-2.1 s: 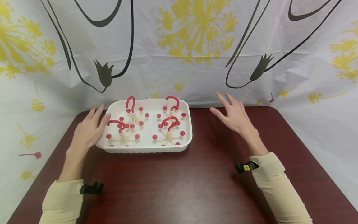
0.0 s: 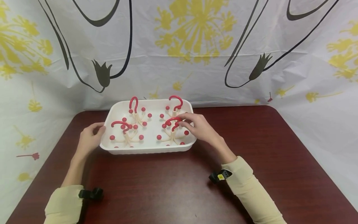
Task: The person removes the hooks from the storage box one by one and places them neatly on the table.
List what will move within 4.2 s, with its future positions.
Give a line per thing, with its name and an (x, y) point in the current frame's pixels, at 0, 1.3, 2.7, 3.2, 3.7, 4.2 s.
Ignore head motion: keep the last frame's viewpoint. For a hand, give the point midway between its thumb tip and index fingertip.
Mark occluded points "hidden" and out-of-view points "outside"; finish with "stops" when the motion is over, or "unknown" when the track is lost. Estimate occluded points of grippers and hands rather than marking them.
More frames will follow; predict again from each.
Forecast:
white plastic storage box: (149, 126) (174, 126) (179, 126) stops
red and cream multi-prong hook: (172, 133) (197, 133) (225, 118) (238, 113) (239, 113) (235, 113)
red and cream multi-prong hook: (175, 112) (196, 112) (200, 113) stops
red and cream multi-prong hook: (126, 136) (151, 136) (155, 135) stops
red and cream multi-prong hook: (136, 114) (159, 114) (163, 114) stops
left hand: (106, 125) (135, 127) (139, 125) stops
right hand: (181, 123) (205, 124) (236, 106) (251, 101) (251, 102) (246, 104)

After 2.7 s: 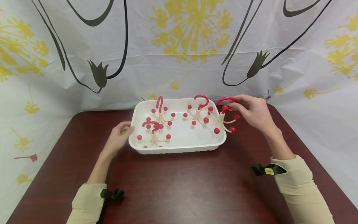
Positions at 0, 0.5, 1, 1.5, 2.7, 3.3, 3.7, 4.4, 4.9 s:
red and cream multi-prong hook: (223, 116) (236, 111) (237, 111) (233, 112) stops
right hand: (234, 104) (249, 99) (248, 100) (244, 102) (247, 98) (241, 93) (231, 93) (214, 97) (209, 100)

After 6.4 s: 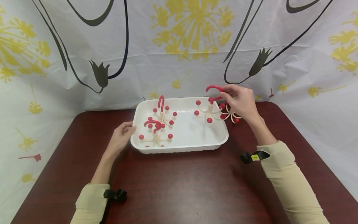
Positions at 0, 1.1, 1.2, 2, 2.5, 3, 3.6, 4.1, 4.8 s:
red and cream multi-prong hook: (210, 106) (243, 110) (247, 110) (262, 108) stops
right hand: (224, 92) (260, 96) (263, 96) (282, 95) (283, 96) (282, 96) (281, 99) (284, 96) (268, 91)

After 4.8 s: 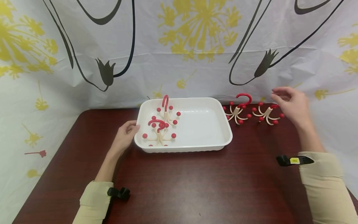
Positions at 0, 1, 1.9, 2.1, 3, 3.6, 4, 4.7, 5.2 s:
red and cream multi-prong hook: (159, 134) (159, 134) (159, 134) (159, 134) (159, 134) (159, 133) (162, 126) (175, 117) (191, 115)
right hand: (274, 93) (230, 97) (195, 108) (187, 112) (163, 125) (163, 123) (168, 116) (184, 105) (203, 102)

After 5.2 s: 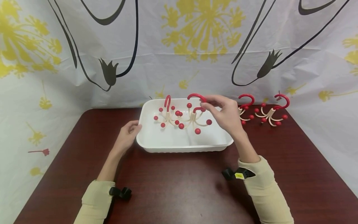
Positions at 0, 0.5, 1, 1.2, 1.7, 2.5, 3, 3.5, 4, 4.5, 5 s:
red and cream multi-prong hook: (194, 116) (213, 113) (230, 112) (235, 113) (253, 114) (275, 117) (287, 121) (293, 125) (292, 128) stops
right hand: (205, 102) (227, 99) (245, 99) (252, 100) (272, 101) (297, 104) (310, 107) (317, 110) (315, 115) (312, 118) (312, 117)

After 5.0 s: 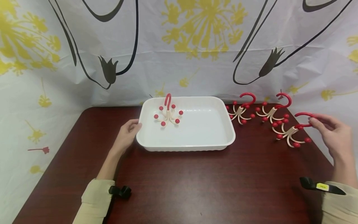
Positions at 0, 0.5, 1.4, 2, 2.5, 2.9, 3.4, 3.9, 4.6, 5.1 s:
right hand: (314, 117) (321, 108) (278, 102) (248, 99) (224, 99) (209, 98) (192, 100) (178, 103) (169, 105) (169, 106)

